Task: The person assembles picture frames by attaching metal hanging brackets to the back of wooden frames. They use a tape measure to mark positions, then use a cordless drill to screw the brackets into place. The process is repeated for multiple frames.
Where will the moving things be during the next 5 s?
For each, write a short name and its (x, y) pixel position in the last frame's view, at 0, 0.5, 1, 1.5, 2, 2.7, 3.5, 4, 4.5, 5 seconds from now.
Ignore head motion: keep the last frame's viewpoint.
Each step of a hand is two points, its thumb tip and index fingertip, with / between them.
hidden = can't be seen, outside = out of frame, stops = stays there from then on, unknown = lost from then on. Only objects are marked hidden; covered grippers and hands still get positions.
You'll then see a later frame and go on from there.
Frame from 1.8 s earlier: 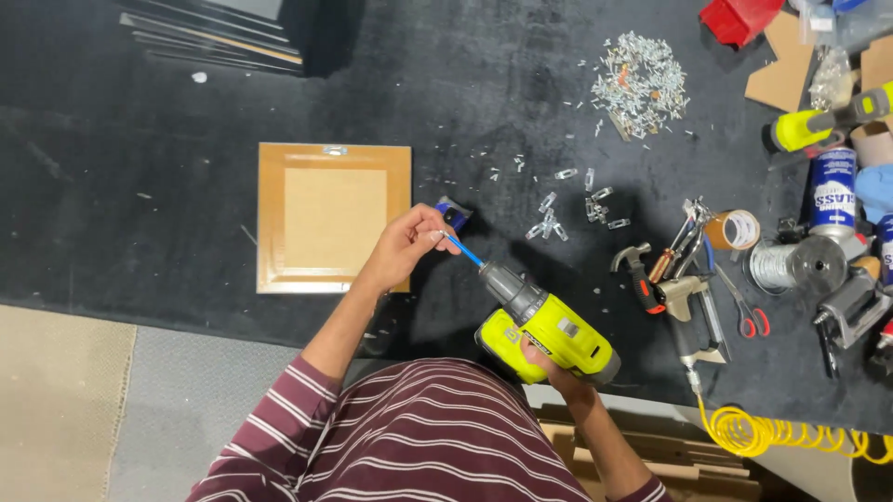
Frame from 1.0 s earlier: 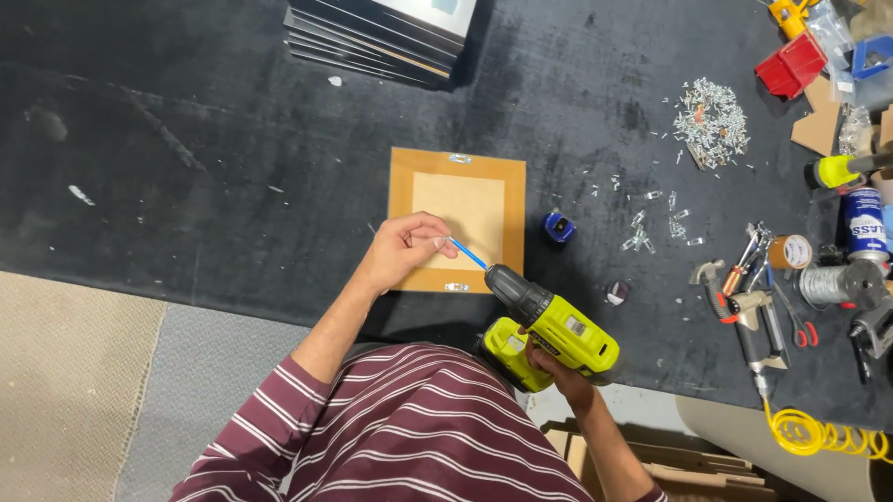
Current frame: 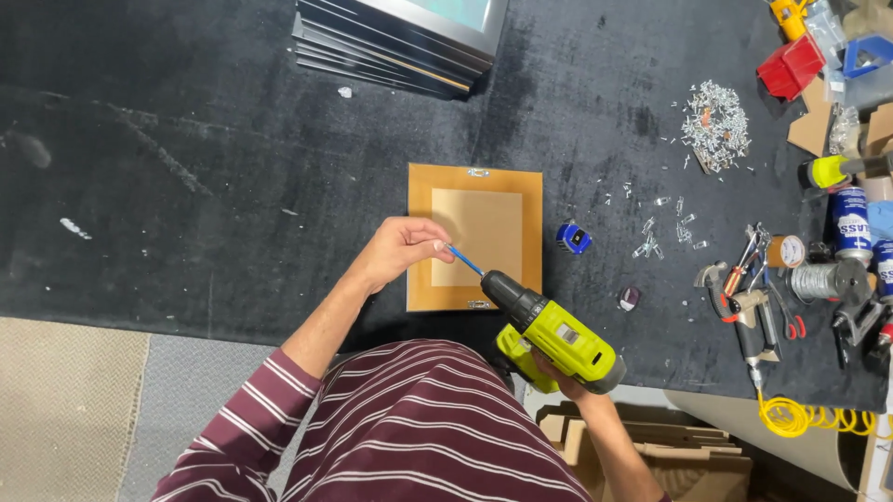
lime green cordless drill: (555, 332) (553, 330) (542, 330) (537, 326) (531, 325) (530, 325) (532, 328) (533, 332) (616, 329) (729, 343)
black picture frame with brown backing: (476, 237) (476, 237) (476, 237) (476, 237) (476, 237) (476, 237) (476, 237) (476, 237) (476, 237) (491, 268)
small silver screw: (446, 245) (471, 287) hidden hidden hidden hidden hidden hidden hidden hidden
left hand: (445, 248)/(453, 239) (465, 286)/(478, 283) (456, 303)/(479, 297) (456, 302)/(478, 298) (455, 297)/(480, 294) (451, 296)/(478, 293) (451, 295)/(479, 293) (452, 296)/(481, 292) (468, 307)/(491, 292) (509, 370)/(506, 329)
right hand: (532, 359)/(533, 350) (542, 353)/(554, 333) (528, 350)/(548, 337) (525, 347)/(544, 336) (519, 344)/(536, 335) (519, 346)/(537, 339) (521, 350)/(540, 337) (525, 351)/(542, 339) (603, 353)/(607, 326) (681, 329)/(689, 318)

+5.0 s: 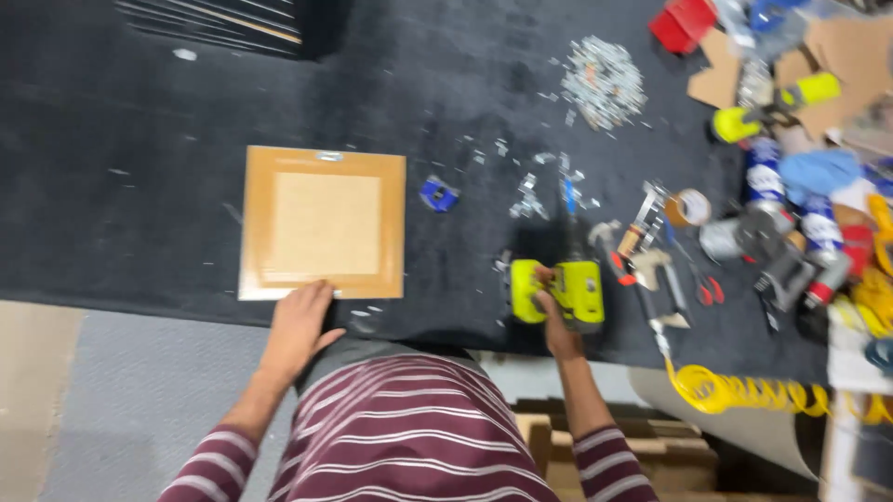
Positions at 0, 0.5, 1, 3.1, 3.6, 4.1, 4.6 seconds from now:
black picture frame with brown backing: (325, 223) (329, 264) (296, 243) outside stops
black picture frame with brown backing: hidden hidden outside outside outside outside (234, 172)
left hand: (342, 329)/(333, 283) (342, 340)/(340, 331) (301, 251)/(298, 235) unknown
right hand: (528, 279)/(542, 269) (534, 308)/(545, 293) (512, 337)/(500, 332) outside outside/(320, 12) outside (273, 243)/(302, 275)

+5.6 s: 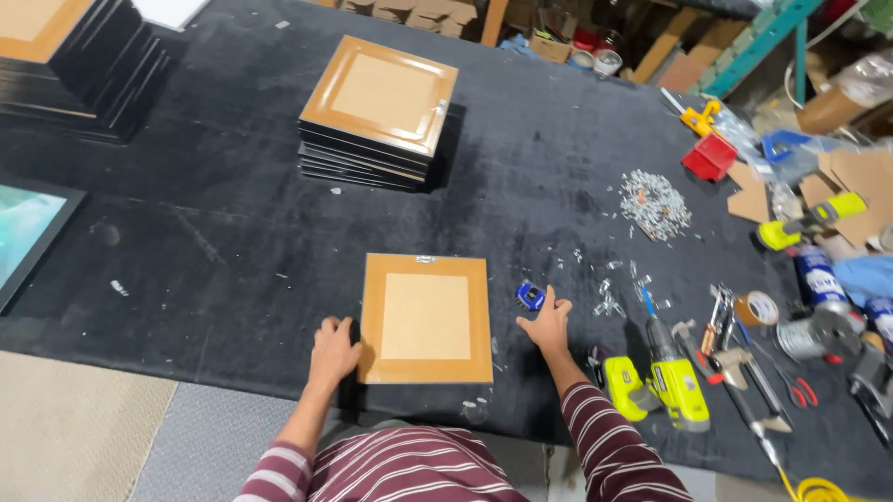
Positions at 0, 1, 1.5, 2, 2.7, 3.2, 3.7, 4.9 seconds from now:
black picture frame with brown backing: (426, 318) (444, 298) stops
blue tape measure: (530, 296) (386, 376) hidden hidden (369, 356) (363, 358) (364, 359) (368, 375)
left hand: (358, 345)/(349, 322) (402, 380)/(416, 365) (389, 355)/(386, 364) (386, 350)/(391, 352) (369, 355)/(374, 360) (369, 354)/(373, 362) (369, 356)/(373, 363) (371, 367)/(371, 375)
right hand: (518, 321)/(550, 289) (373, 389)/(383, 371) (384, 376)/(393, 382) (379, 372)/(379, 376) (434, 358)/(443, 361) (426, 348)/(433, 348) (435, 351)/(439, 352) (442, 379)/(444, 381)

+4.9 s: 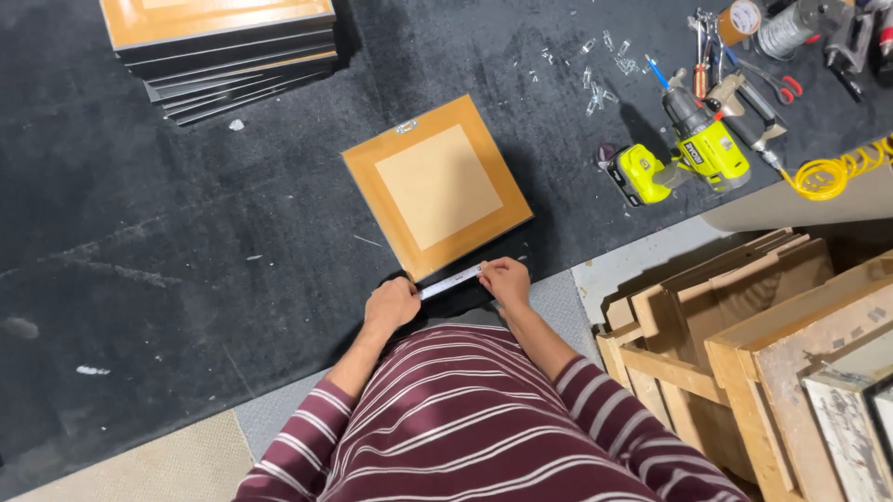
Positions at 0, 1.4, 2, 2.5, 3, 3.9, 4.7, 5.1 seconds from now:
blue tape measure: (410, 300) hidden (535, 125) stops
metal hanging bracket: hidden (651, 66) (651, 66) (651, 66) (651, 66) (640, 66) outside (530, 184)
left hand: (414, 295)/(416, 299) (560, 189)/(558, 188) (550, 144)/(557, 107) (527, 206)/(528, 190) (530, 202)/(531, 189) (522, 196)/(519, 193) (523, 196)/(525, 181) (531, 195)/(529, 166)
right hand: (484, 266)/(485, 266) (580, 116)/(592, 109) (591, 109)/(612, 95) (597, 110)/(622, 95) (575, 117)/(580, 106) (645, 62)/(643, 60) (759, 1)/outside (542, 190)/(540, 174)

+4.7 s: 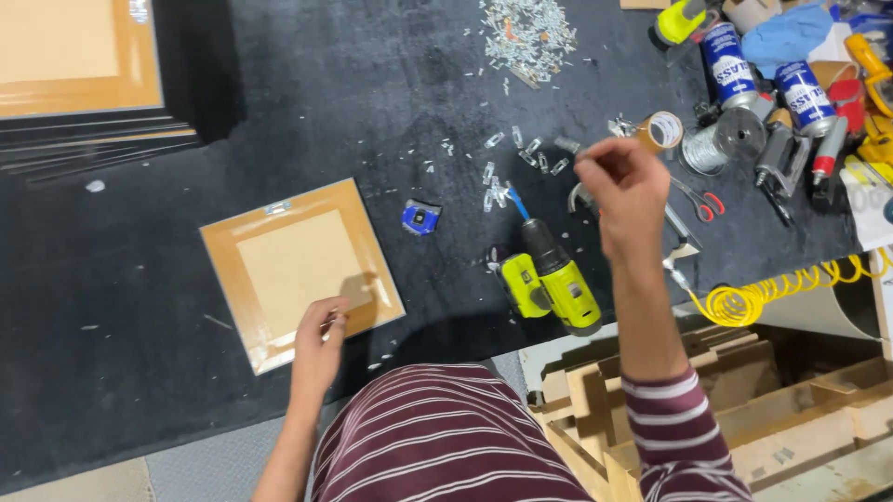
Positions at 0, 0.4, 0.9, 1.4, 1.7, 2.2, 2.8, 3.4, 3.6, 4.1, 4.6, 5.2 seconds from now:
metal hanging bracket: (568, 145) (330, 316) (333, 325) (325, 339) (330, 340) stops
left hand: (342, 317)/(350, 300) (306, 341)/(301, 313) (280, 356)/(289, 350) (298, 358)/(297, 345) (308, 355)/(306, 351) (311, 355)/(306, 351) (311, 357)/(307, 353) (301, 327)/(301, 322) (319, 284)/(325, 282) (424, 165)/(427, 159) (426, 159)/(434, 153) (439, 165)/(440, 166)
right hand: (576, 164)/(587, 151) (334, 329)/(333, 312) (321, 324)/(316, 311) (323, 342)/(313, 330) (328, 345)/(325, 337) (329, 346)/(328, 340) (330, 346)/(329, 339) (395, 357)/(399, 339) (486, 358)/(510, 349) (509, 299)/(538, 306) (512, 292)/(539, 279) (558, 326)/(573, 309)

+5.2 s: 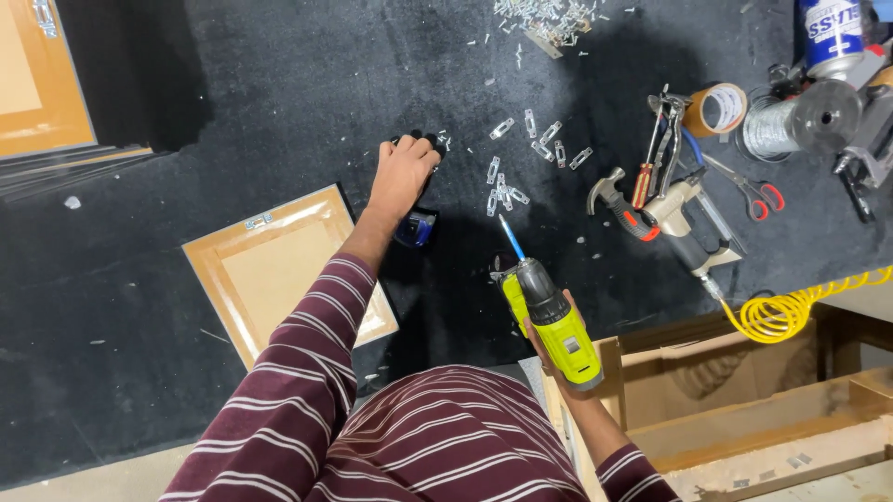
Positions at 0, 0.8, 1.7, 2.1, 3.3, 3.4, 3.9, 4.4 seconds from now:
lime green cordless drill: (557, 329) (541, 316) (424, 406) (347, 461) (327, 447) (324, 450) (279, 466) (251, 494)
small silver screw: hidden (413, 222) (249, 380) (220, 393) (224, 387) (219, 392) (275, 365) (302, 382)
left hand: (429, 167)/(430, 168) (421, 221)/(419, 213) (242, 378)/(245, 372) (217, 391)/(221, 383) (216, 382)/(227, 383) (211, 389)/(226, 387) (272, 367)/(279, 358) (297, 384)/(319, 372)
right hand: (557, 348)/(578, 324) (549, 358)/(562, 331) (433, 404)/(432, 381) (376, 448)/(371, 431) (343, 444)/(361, 436) (341, 444)/(359, 440) (309, 456)/(332, 428) (281, 488)/(327, 454)

